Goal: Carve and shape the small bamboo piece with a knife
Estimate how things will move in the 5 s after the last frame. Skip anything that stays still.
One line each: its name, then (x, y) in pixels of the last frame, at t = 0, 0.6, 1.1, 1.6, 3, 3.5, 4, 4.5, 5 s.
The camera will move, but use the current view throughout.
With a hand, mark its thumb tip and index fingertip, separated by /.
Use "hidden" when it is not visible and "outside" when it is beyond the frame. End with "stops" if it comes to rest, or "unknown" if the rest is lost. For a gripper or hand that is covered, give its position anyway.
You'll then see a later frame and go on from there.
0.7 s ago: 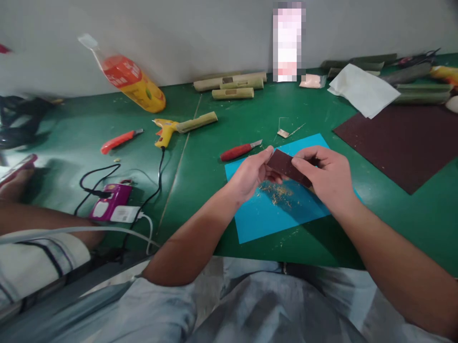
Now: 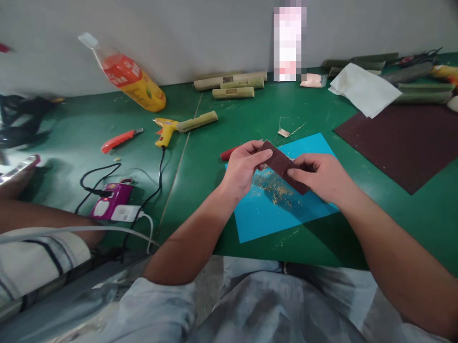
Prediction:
dark brown sandpaper strip: (285, 168) (298, 180) (318, 196) (375, 141) stops
small dark brown sandpaper piece: hidden hidden (260, 147) (262, 148) (268, 155) (276, 161) (291, 173) (295, 174) (294, 170)
left hand: (274, 152)/(268, 153) (290, 163)/(278, 170) (272, 151)/(264, 158) (269, 152)/(261, 160) (270, 155)/(270, 153) (280, 158)/(277, 149) (296, 174)/(296, 158) (295, 172)/(288, 177) (296, 167)/(283, 177)
right hand: (286, 172)/(290, 176) (283, 178)/(290, 184) (289, 181)/(291, 184) unknown

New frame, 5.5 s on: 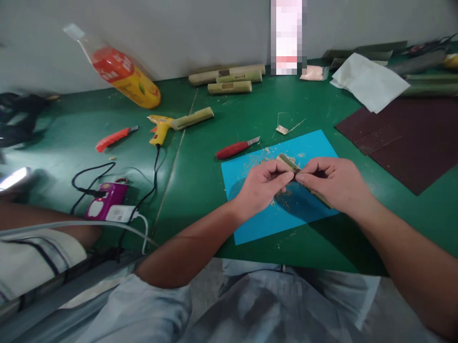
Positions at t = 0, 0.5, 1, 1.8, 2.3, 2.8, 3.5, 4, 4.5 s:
small dark brown sandpaper piece: (292, 176) (270, 158) (269, 160) (270, 158) (264, 157) (294, 115) (269, 184) (267, 185) (265, 188)
small carved bamboo tube: (305, 181) (301, 176) (302, 169) (297, 171) (298, 173) (298, 174) (296, 180) stops
left hand: (302, 174)/(289, 181) (276, 156)/(275, 159) (278, 157)/(281, 156) (277, 157)/(281, 151) (275, 159)/(275, 155) (311, 114)/(314, 110) (276, 187)/(281, 185) (272, 188)/(278, 184) (273, 190)/(279, 184)
right hand: (296, 175)/(302, 182) (301, 181)/(311, 177) (307, 180)/(317, 181) (303, 182)/(309, 181) (316, 177)/(316, 174) (297, 180)/(300, 171) (295, 183)/(299, 179) stops

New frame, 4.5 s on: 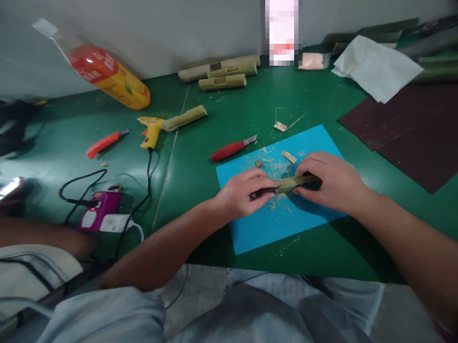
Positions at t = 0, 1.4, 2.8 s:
small dark brown sandpaper piece: (265, 191) (271, 188) (275, 186)

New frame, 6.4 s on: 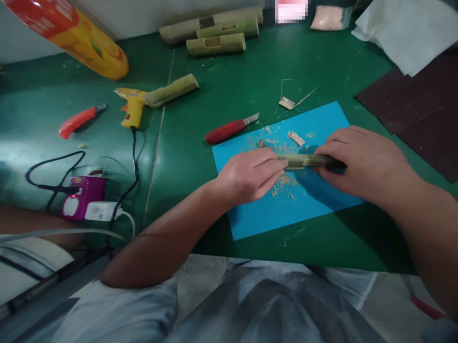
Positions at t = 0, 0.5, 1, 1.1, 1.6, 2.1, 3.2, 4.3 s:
small dark brown sandpaper piece: (278, 163) (268, 149) (275, 155) (276, 155) (279, 164) (281, 164) (283, 165) (277, 166)
small carved bamboo tube: (309, 162) (298, 162) (296, 169) stops
left hand: (282, 171)/(288, 166) (276, 147)/(278, 145) (285, 161)/(287, 160) (285, 162)/(287, 162) (284, 160)/(286, 162) (282, 156)/(284, 159) stops
right hand: (318, 164)/(319, 162) (305, 175)/(307, 169) (297, 182)/(300, 181) (297, 181)/(299, 181) (296, 182)/(299, 179) (297, 182)/(299, 180) (298, 181)/(299, 177) (298, 180)/(301, 175)

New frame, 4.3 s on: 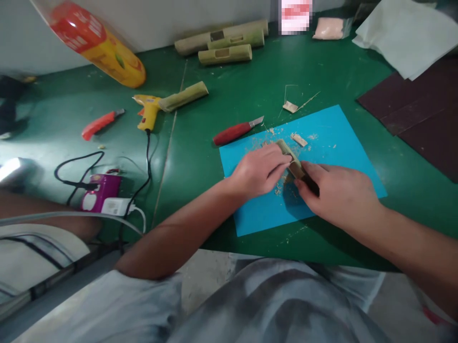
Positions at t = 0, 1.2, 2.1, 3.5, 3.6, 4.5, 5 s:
small dark brown sandpaper piece: (281, 165) (279, 163) (283, 164) (275, 160) (271, 151) (279, 165) (278, 163)

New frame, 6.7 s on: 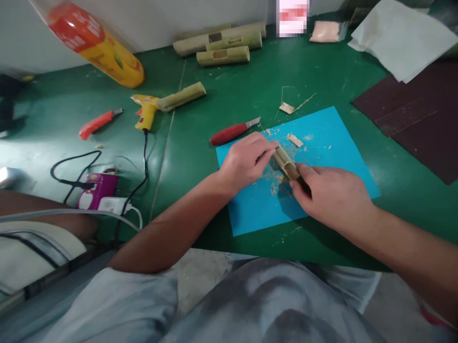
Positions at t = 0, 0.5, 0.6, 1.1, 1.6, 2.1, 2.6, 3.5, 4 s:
small dark brown sandpaper piece: (268, 152) (266, 152) (276, 166) (264, 153) (266, 153) (276, 165) (279, 168) (272, 167) (266, 152)
left hand: (277, 160)/(284, 156) (276, 160)/(284, 157) (277, 161)/(284, 158) (269, 151)/(276, 147) (277, 159)/(282, 157) stops
right hand: (295, 181)/(298, 175) (296, 182)/(297, 174) (296, 182)/(297, 174) (295, 185)/(300, 175) (296, 183)/(304, 187) stops

